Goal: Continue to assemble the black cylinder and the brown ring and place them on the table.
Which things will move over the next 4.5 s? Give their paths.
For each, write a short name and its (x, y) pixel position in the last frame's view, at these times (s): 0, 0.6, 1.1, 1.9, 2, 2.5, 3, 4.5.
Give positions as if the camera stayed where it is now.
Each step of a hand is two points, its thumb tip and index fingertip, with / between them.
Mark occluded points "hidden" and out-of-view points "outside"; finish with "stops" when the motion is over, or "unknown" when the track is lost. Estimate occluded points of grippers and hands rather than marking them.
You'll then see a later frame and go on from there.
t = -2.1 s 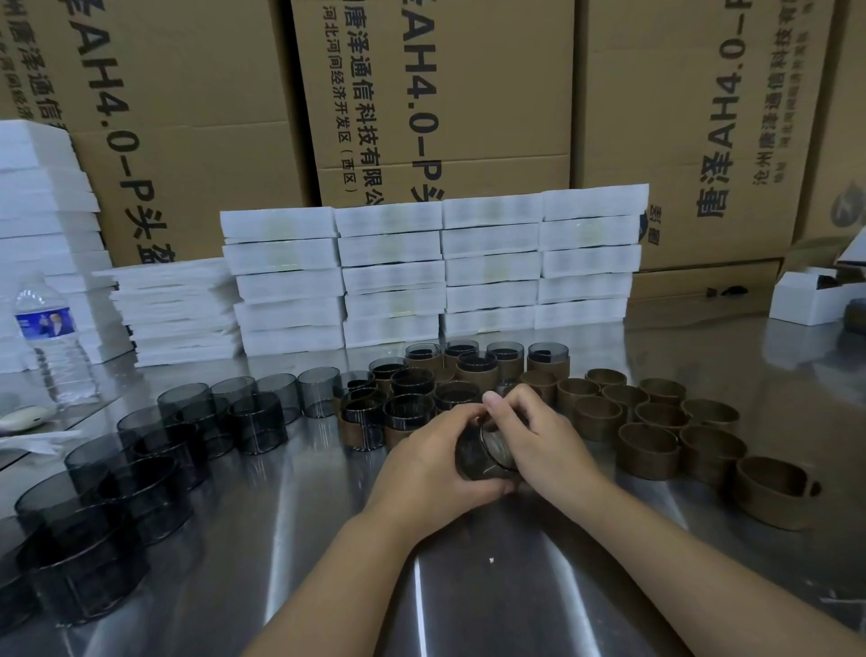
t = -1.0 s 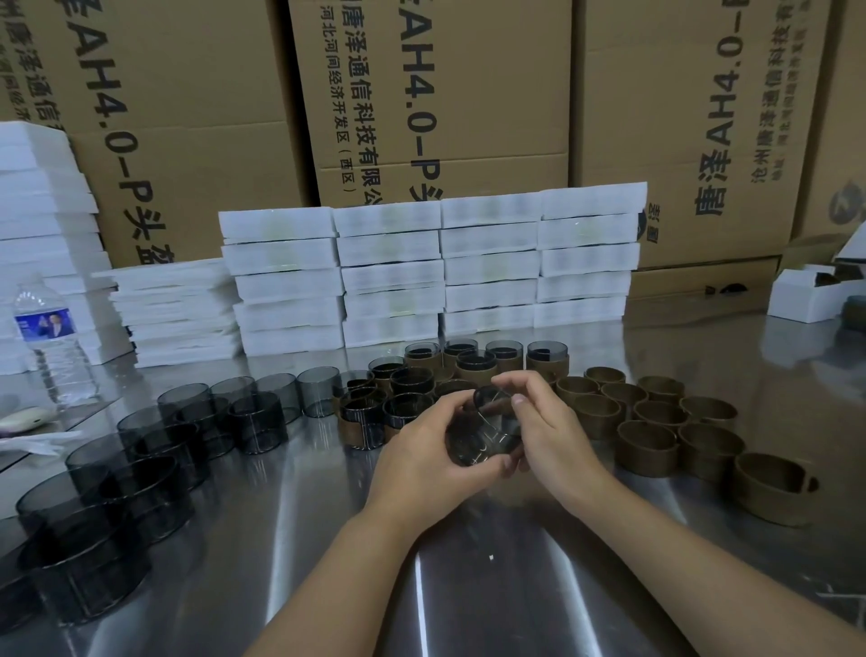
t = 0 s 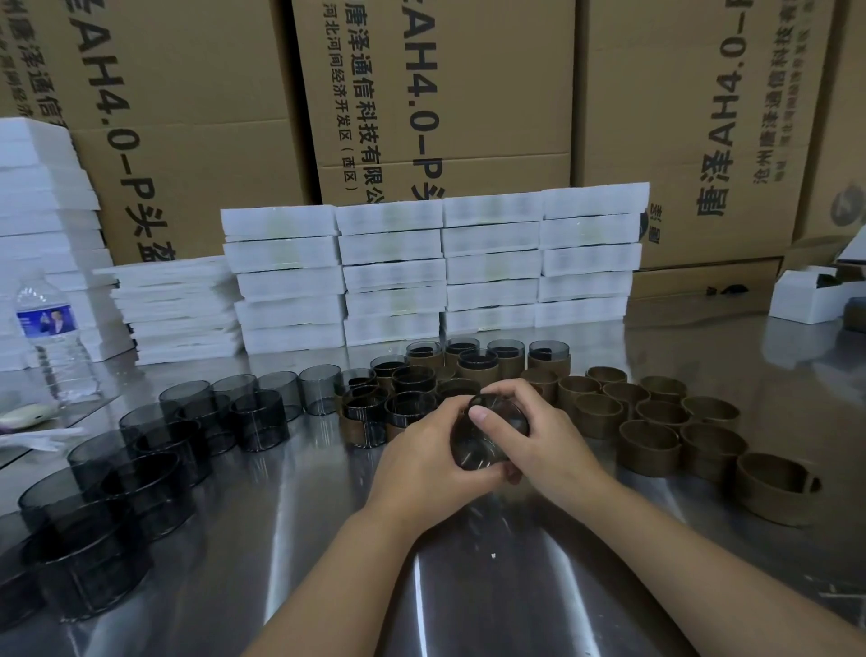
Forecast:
smoky black cylinder: (487, 433) (484, 433) (484, 424) (477, 417) (476, 416) (483, 410) (489, 414) (495, 416)
left hand: (516, 470)/(495, 399) (521, 472)/(496, 389) (518, 460)/(483, 400) (484, 410)/(495, 395) (483, 408)/(494, 395) (500, 428)/(484, 387) (508, 427)/(504, 401) (515, 443)/(508, 420)
right hand: (478, 411)/(479, 394) (493, 388)/(482, 405) (499, 379)/(485, 386) (477, 384)/(467, 399) (478, 387)/(468, 398) (477, 393)/(483, 389) (491, 383)/(470, 408) (495, 384)/(479, 411)

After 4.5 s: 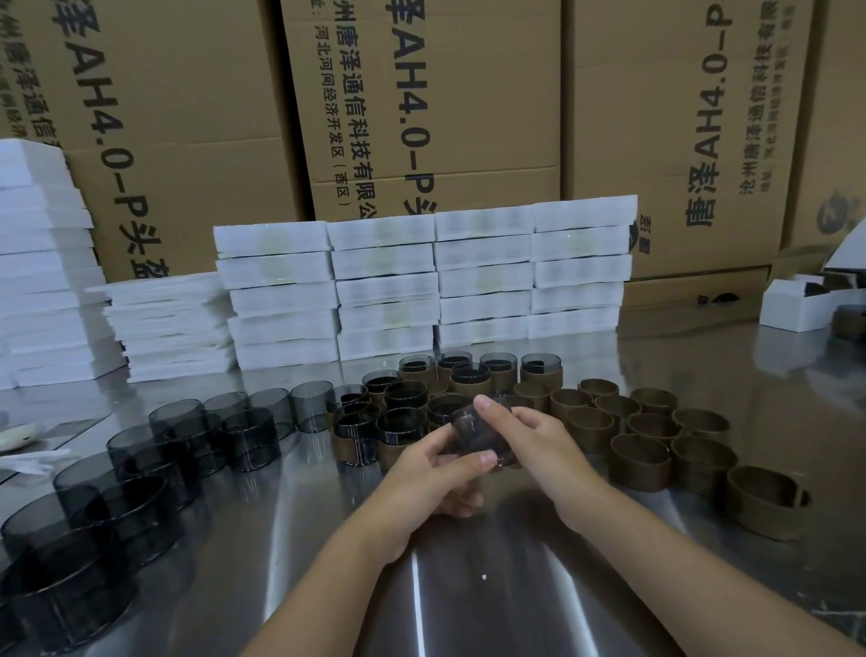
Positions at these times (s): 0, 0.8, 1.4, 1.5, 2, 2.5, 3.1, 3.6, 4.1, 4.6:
left hand: (504, 461)/(498, 437) (491, 460)/(504, 421) (491, 450)/(494, 421) (488, 444)/(482, 423) (452, 410)/(489, 442) (461, 414)/(494, 460) (463, 416)/(489, 441) (496, 441)/(492, 434) (491, 441)/(491, 442) (490, 442)/(489, 443)
right hand: (483, 402)/(470, 428) (488, 387)/(450, 421) (487, 384)/(461, 414) (484, 385)/(469, 403) (446, 440)/(457, 384) (464, 404)/(470, 403) (475, 393)/(494, 424) (470, 400)/(481, 430) (478, 396)/(483, 436) (492, 394)/(480, 430)

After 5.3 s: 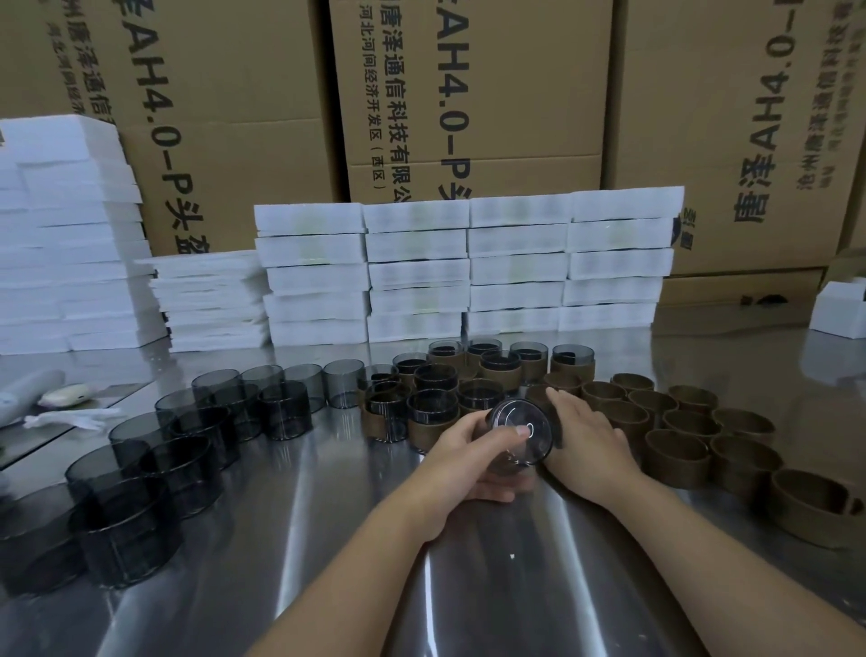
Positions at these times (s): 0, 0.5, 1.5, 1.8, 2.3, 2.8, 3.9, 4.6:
smoky black cylinder: (516, 435) (517, 435) (506, 431) (499, 428) (495, 421) (493, 418) (507, 416) (511, 417)
brown ring: hidden (559, 424) (560, 387) (547, 381) (512, 398) (498, 399) (507, 413) (510, 419)
left hand: (529, 430)/(527, 423) (534, 430)/(523, 428) (515, 421)/(515, 423) (502, 406)/(506, 385) (482, 380)/(505, 390) (499, 404)/(501, 395) (499, 403)/(511, 384) (503, 398)/(513, 381)
right hand: (533, 436)/(546, 383) (542, 434)/(546, 414) (558, 390)/(556, 411) (534, 388)/(545, 411) (501, 428)/(503, 384) (502, 398)/(515, 357) (529, 369)/(495, 393) (528, 368)/(496, 397)

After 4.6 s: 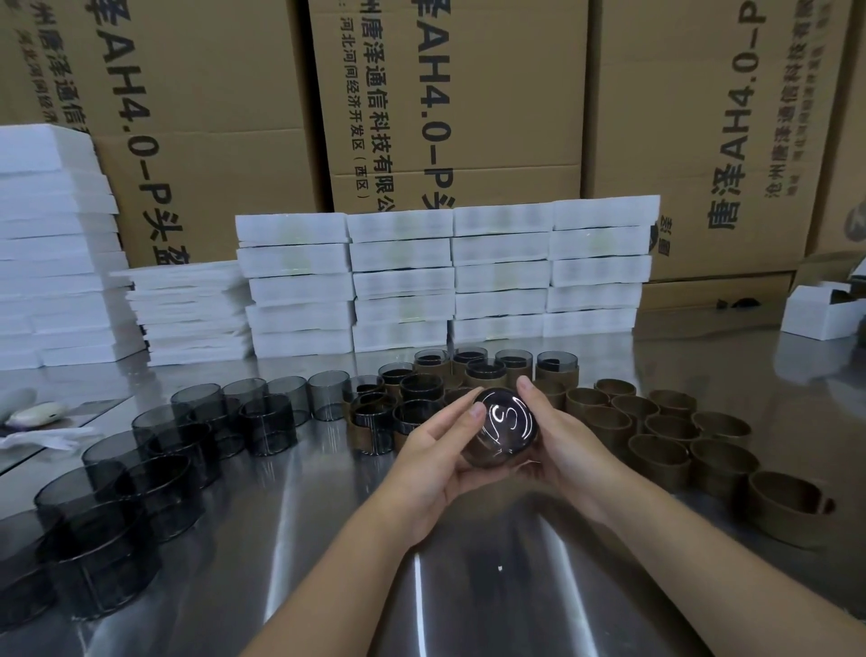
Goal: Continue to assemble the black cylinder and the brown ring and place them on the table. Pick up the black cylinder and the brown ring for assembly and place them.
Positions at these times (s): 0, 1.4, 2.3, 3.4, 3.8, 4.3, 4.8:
smoky black cylinder: (497, 427) (479, 434) (480, 438) (532, 443) (536, 437) (506, 451) (452, 444)
brown ring: (495, 429) (479, 436) (480, 438) (532, 436) (534, 439) (504, 463) (452, 460)
smoky black cylinder: (268, 424) (268, 424) (268, 424) (268, 424) (288, 426) (312, 417) (410, 379)
left hand: (488, 409)/(498, 390) (440, 399)/(483, 414) (446, 402)/(492, 409) (305, 426)/(259, 405) (318, 432)/(284, 422) (333, 411)/(316, 425) (440, 383)/(376, 344)
right hand: (512, 378)/(482, 407) (491, 384)/(462, 417) (493, 388)/(465, 404) (538, 383)/(529, 415) (540, 385)/(541, 414) (498, 430)/(504, 428) (488, 431)/(475, 418)

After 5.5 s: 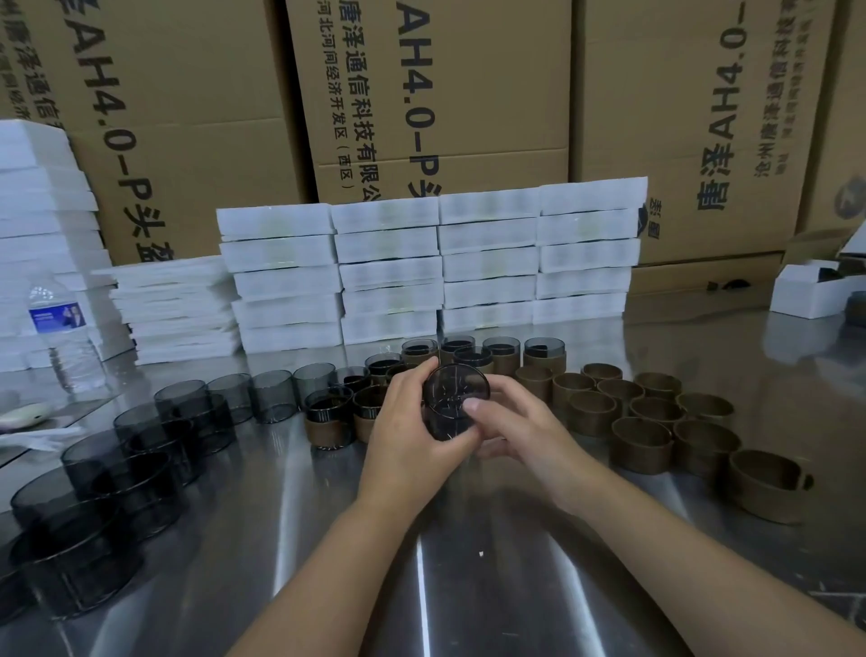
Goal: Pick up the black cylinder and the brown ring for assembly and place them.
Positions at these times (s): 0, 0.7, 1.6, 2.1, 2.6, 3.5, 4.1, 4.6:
smoky black cylinder: (455, 401) (475, 413) (475, 418) (468, 419) (470, 415) (476, 420) (479, 425) (478, 431)
left hand: (482, 422)/(439, 353) (487, 449)/(484, 387) (499, 459)/(487, 388) (494, 466)/(456, 410) (486, 452)/(457, 401) (498, 463)/(452, 401) (500, 470)/(467, 399) (511, 471)/(465, 410)
right hand: (460, 401)/(456, 383) (448, 419)/(464, 385) (444, 439)/(459, 397) (438, 448)/(450, 398) (439, 442)/(447, 398) (440, 435)/(450, 401) (441, 422)/(461, 409) (468, 383)/(474, 416)

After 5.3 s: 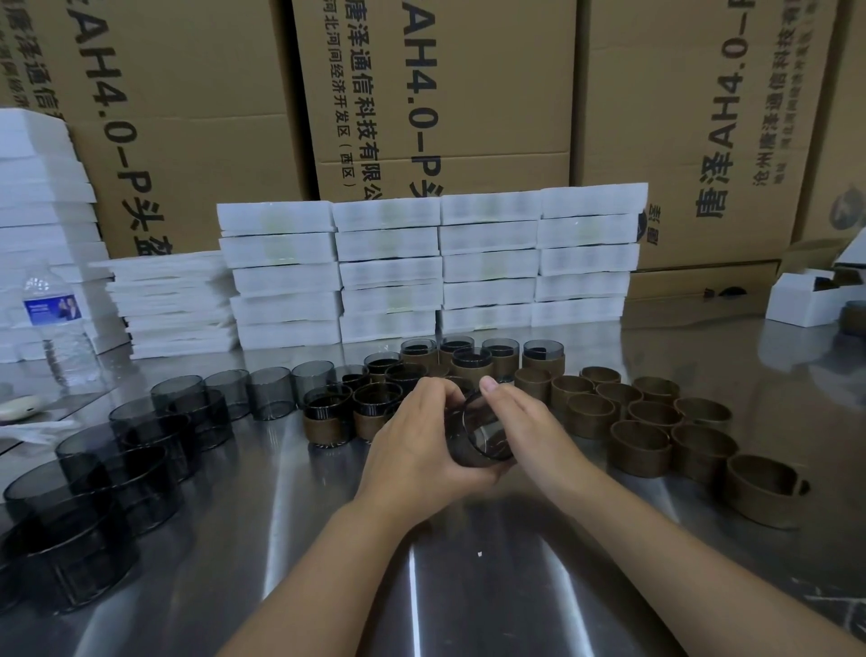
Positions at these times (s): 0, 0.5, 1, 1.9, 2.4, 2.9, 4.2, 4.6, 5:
smoky black cylinder: (479, 431) (474, 423) (472, 413) (466, 409) (465, 409) (463, 411) (481, 424) (486, 425) (482, 417)
left hand: (513, 472)/(466, 413) (519, 463)/(461, 407) (518, 456)/(461, 399) (506, 448)/(454, 399) (499, 448)/(455, 397) (500, 444)/(454, 396) (503, 431)/(444, 371) (496, 421)/(463, 382) (486, 412)/(496, 407)
right hand: (482, 373)/(465, 407) (493, 379)/(461, 402) (499, 384)/(462, 374) (493, 407)/(464, 369) (493, 415)/(457, 373) (475, 415)/(451, 387) (455, 401)/(458, 384) (469, 392)/(452, 408) (474, 380)/(444, 407)

